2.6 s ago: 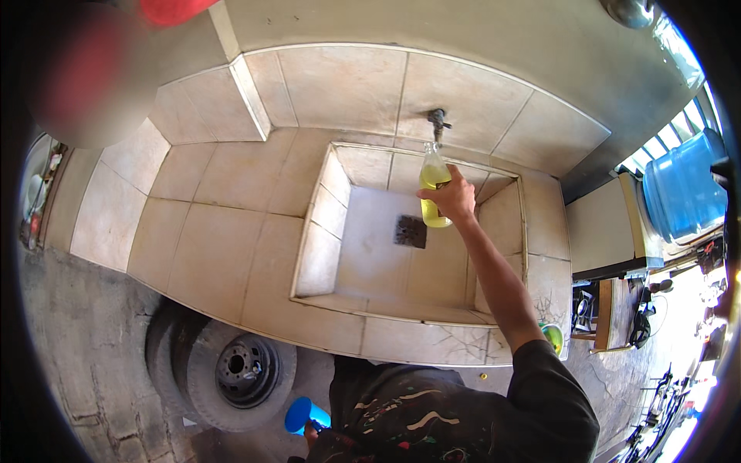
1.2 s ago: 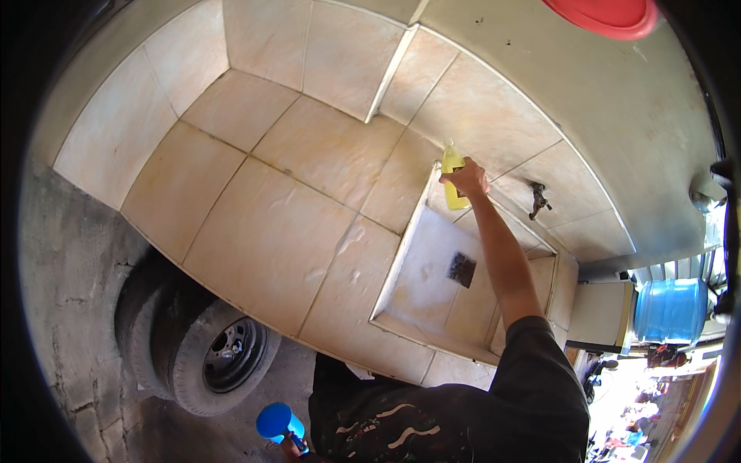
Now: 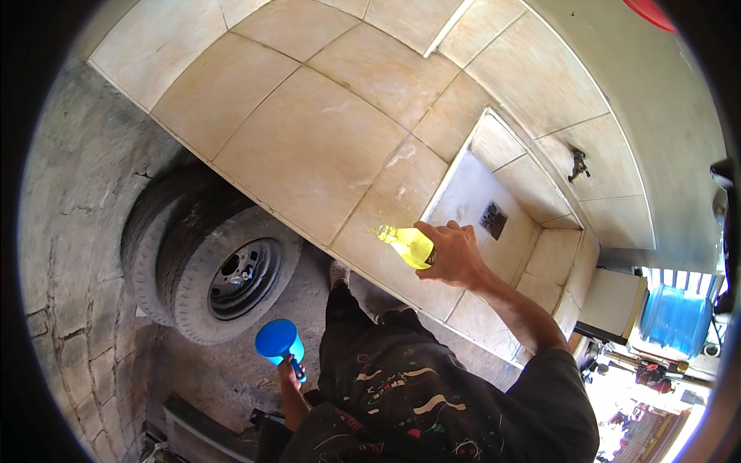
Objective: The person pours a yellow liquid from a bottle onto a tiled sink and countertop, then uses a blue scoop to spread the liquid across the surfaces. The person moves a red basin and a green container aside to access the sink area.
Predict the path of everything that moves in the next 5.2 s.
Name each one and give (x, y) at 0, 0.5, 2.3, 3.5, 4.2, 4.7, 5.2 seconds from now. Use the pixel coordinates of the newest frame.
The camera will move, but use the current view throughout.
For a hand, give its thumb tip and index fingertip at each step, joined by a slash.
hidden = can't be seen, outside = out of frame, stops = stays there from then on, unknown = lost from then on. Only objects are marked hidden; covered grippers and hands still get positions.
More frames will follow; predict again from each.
bottle of yellow liquid: (410, 245) (457, 299) (543, 403) (517, 425) (536, 411) stops
blue plastic scoop: (280, 344) (285, 343) (269, 272) (524, 261) stops
left hand: (289, 354)/(291, 356) (291, 354)/(294, 357) (270, 348)/(261, 326) (535, 318)/(532, 314) (536, 343)/(526, 337) (540, 339)/(527, 337) (546, 351)/(538, 346)
right hand: (422, 271)/(417, 230) (460, 323)/(469, 287) (535, 400)/(554, 400) (515, 417)/(524, 427) (531, 406)/(545, 411) (536, 401)/(547, 399) (538, 407)/(548, 404)

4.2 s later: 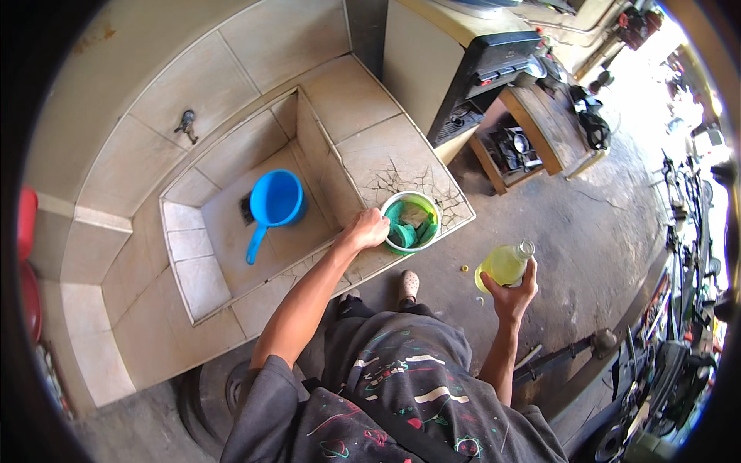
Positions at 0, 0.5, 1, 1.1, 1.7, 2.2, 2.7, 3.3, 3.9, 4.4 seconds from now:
bottle of yellow liquid: (504, 266) (499, 248) (511, 251) (513, 251) (461, 222) (344, 239) (314, 260) (389, 316) (478, 349) (494, 335)
green tub with sponges: (410, 222) (409, 222) (420, 218) (414, 214) (163, 284) (142, 312) stops
small white bottle cap: hidden hidden hidden hidden (160, 313) (146, 335) (145, 343) (366, 314) hidden hidden
left hand: (388, 218)/(375, 227) (388, 208)/(375, 225) (401, 211)/(401, 214) (392, 208)/(392, 213) (155, 300)/(155, 293) (133, 319)/(140, 323) (136, 339)/(142, 333) (373, 329)/(374, 304) (515, 336)/(529, 308) (509, 341)/(523, 323)
right hand: (485, 272)/(521, 250) (483, 260)/(511, 230) (498, 261)/(522, 233) (500, 260)/(525, 230) (443, 235)/(477, 201) (325, 250)/(364, 214) (295, 275)/(332, 241) (364, 327)/(401, 286) (467, 333)/(510, 307) (461, 346)/(505, 309)

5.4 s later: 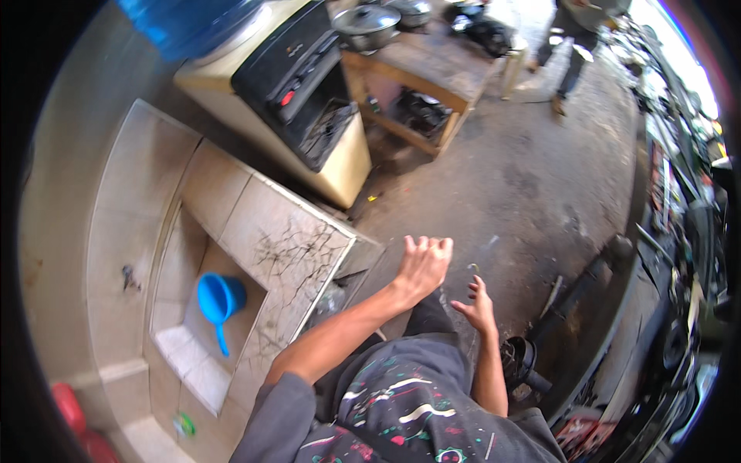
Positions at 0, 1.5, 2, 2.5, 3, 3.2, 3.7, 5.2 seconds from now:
bottle of yellow liquid: hidden hidden (363, 135) (384, 166) (390, 168) (391, 165) (396, 166) (399, 167)
small white bottle cap: hidden hidden (365, 130) (385, 159) (392, 160) (394, 160) (397, 160) hidden
left hand: (442, 260)/(440, 248) (372, 126)/(350, 125) (354, 132)/(342, 152) (426, 169)/(429, 183) (495, 186)/(497, 198) (513, 194)/(514, 205) (547, 192)/(548, 199) (510, 244)/(511, 254)
right hand: (451, 305)/(477, 274) (367, 136)/(362, 123) (375, 141)/(361, 134) (391, 162)/(383, 158) (396, 165)/(392, 159) (398, 162)/(394, 157) (401, 162)/(398, 158) (484, 147)/(473, 136)

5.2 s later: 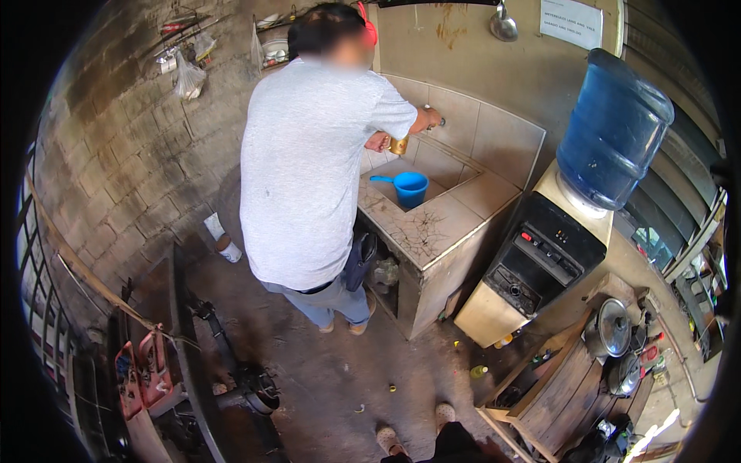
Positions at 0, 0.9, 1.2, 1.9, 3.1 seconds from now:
left hand: (370, 422)/(361, 421) (372, 402)/(353, 402) (403, 392)/(380, 392) (384, 412)/(368, 418) (294, 445)/(296, 447)
right hand: (472, 440)/(487, 436) (476, 374)/(476, 371) (487, 380)/(489, 378) (485, 382)/(487, 380) (286, 392)/(286, 387)

